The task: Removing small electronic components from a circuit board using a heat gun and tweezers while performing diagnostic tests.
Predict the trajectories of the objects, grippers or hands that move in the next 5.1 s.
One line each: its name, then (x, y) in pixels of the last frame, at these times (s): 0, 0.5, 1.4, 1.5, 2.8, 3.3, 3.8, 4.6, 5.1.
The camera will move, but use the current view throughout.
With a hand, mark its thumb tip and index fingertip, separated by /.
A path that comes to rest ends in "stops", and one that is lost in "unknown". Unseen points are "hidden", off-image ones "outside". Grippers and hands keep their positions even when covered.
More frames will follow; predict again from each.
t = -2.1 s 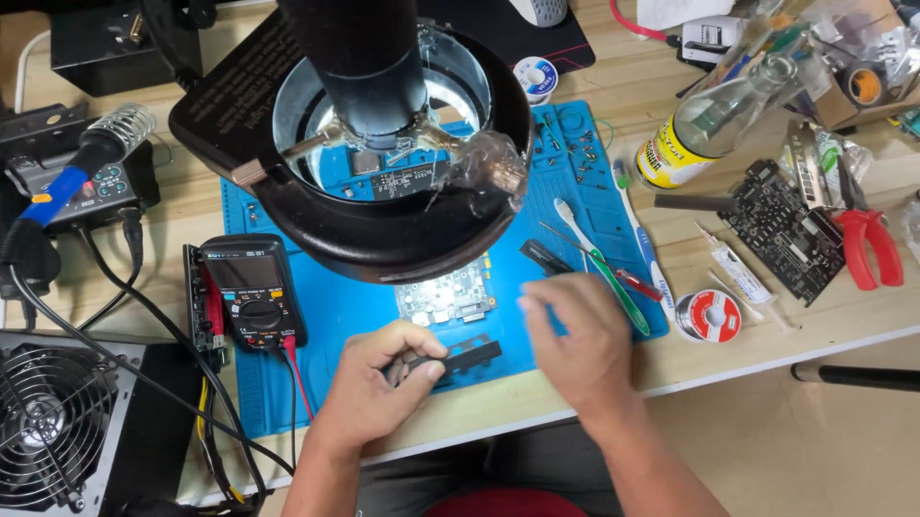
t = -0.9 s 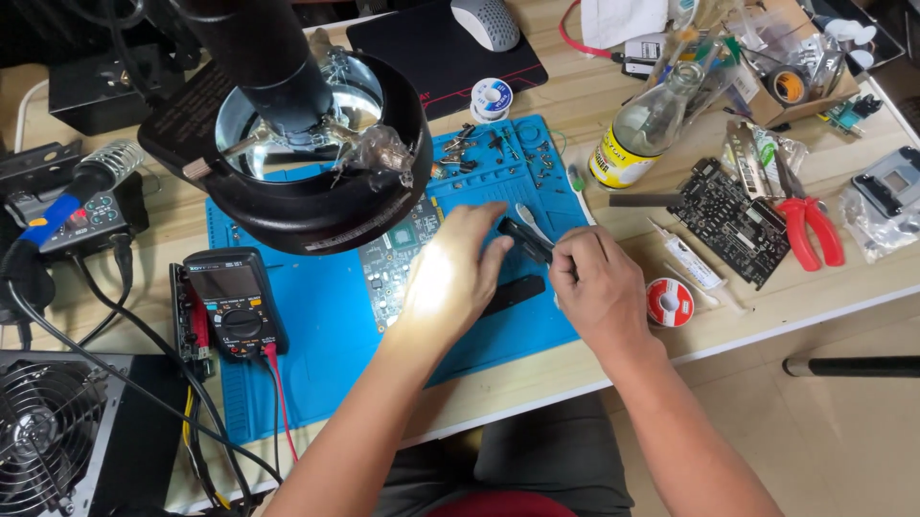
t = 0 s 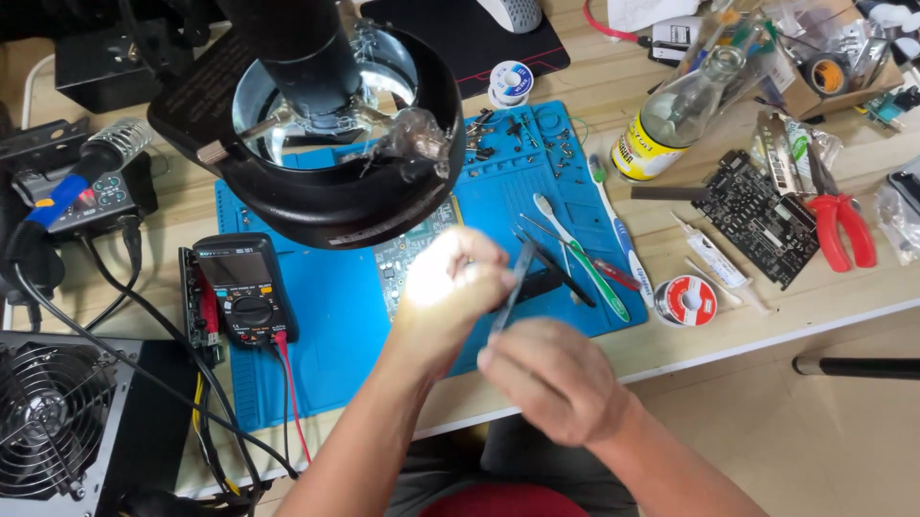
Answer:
narrow dark metal bracket with holes: (510, 294) (439, 436) (395, 320) hidden hidden hidden hidden (397, 305) (404, 305)
left hand: (508, 278)/(496, 266) (452, 414)/(436, 389) (366, 303)/(376, 309) (359, 326)/(377, 326) (367, 302)/(379, 299) (368, 311)/(376, 306) (365, 303)/(370, 297) (376, 282)/(361, 298) (378, 284)/(365, 262)
right hand: (502, 369)/(491, 359) (473, 402)/(458, 395) (420, 325)/(427, 321) (425, 323)/(432, 326) (443, 320)/(455, 340) (445, 326)/(448, 332) (429, 324)/(433, 310) (429, 320)/(429, 305) (427, 328)/(435, 297)

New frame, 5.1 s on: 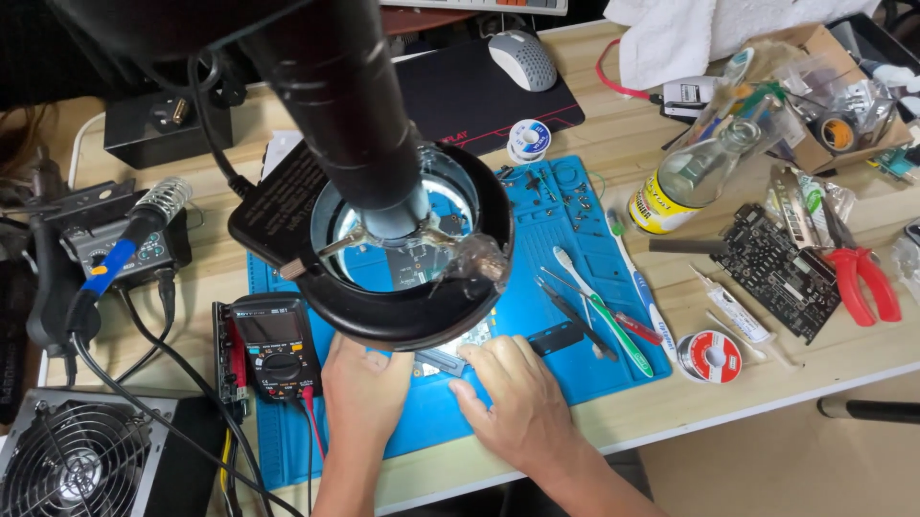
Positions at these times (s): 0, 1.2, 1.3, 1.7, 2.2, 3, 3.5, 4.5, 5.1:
black tweezers: (578, 320) (578, 320) (578, 320) (578, 320) (571, 338) (438, 389) (460, 348) (456, 346) (507, 332)
left hand: (405, 337)/(392, 314) (402, 338)/(384, 321) (401, 338)/(386, 326) (406, 342)/(402, 329) (400, 342)/(402, 332) (438, 371)/(436, 352) (400, 350)/(404, 329) (398, 347)/(407, 332) (385, 346)/(398, 348)
right hand: (454, 383)/(462, 352) (572, 347)/(562, 321) (572, 345)/(563, 329) (577, 348)/(576, 337) (610, 341)/(597, 321) (516, 349)/(511, 340) (481, 336)/(485, 331) (479, 333)/(495, 344) (478, 339)/(480, 339)

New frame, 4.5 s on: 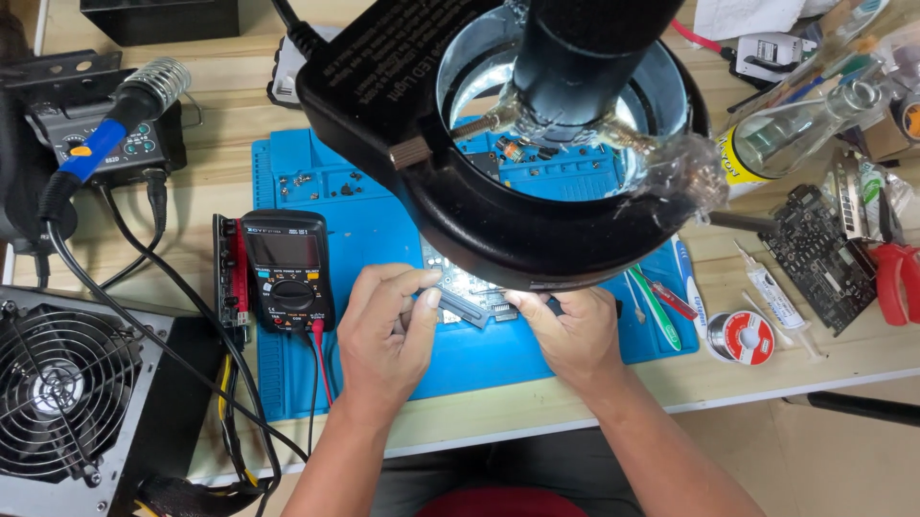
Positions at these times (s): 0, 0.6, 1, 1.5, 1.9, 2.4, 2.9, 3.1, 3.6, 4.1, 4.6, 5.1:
left hand: (427, 289)/(438, 273) (406, 286)/(421, 290) (404, 281)/(399, 315) (407, 280)/(408, 312) (411, 279)/(417, 280) (409, 280)/(416, 286) (410, 281)/(421, 274) (410, 281)/(422, 275) (411, 281)/(423, 271) (410, 282)/(422, 265) (408, 283)/(422, 272) (409, 284)/(422, 284)
right hand: (511, 284)/(526, 298) (508, 290)/(510, 291) stops

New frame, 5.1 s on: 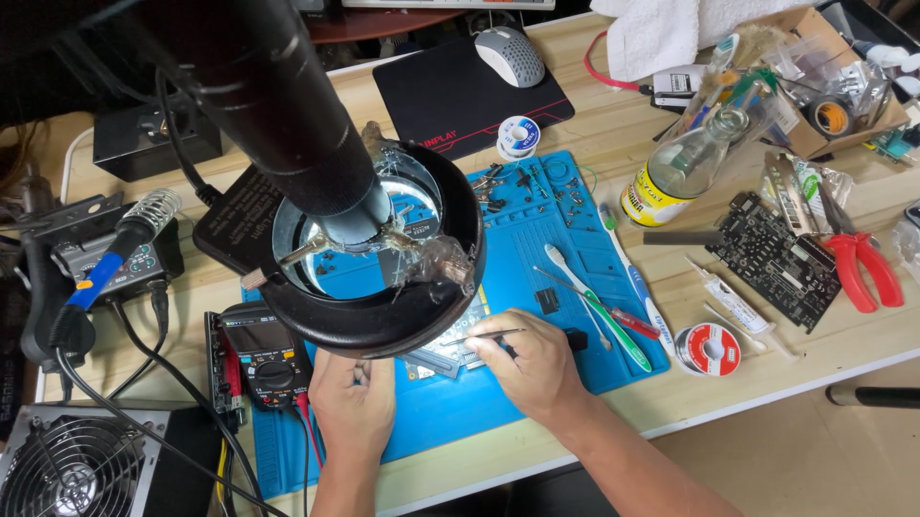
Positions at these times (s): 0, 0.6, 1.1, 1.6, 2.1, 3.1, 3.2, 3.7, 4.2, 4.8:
black tweezers: (483, 336) (486, 312) stops
left hand: (377, 349)/(388, 347) (373, 347)/(377, 369) (374, 351)/(371, 382) (374, 350)/(367, 387) (375, 348)/(369, 385) (374, 350)/(373, 383) (375, 350)/(372, 384) (375, 350)/(380, 374) (376, 349)/(375, 379) (374, 353)/(367, 388)

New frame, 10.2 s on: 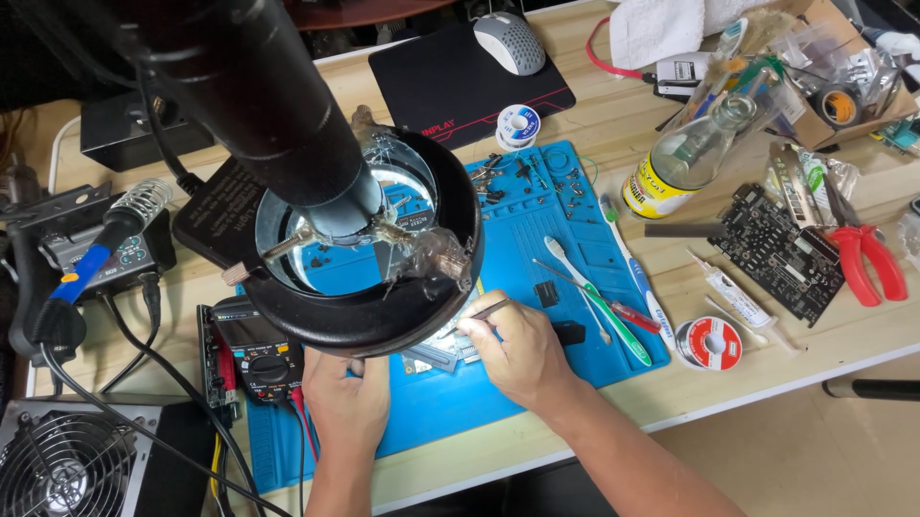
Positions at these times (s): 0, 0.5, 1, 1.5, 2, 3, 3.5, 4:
left hand: (369, 346)/(361, 384) (368, 343)/(363, 382) (370, 340)/(382, 352) (371, 343)/(368, 380) (371, 343)/(364, 383) (370, 343)/(366, 381) (369, 343)/(359, 387) (369, 342)/(359, 385)

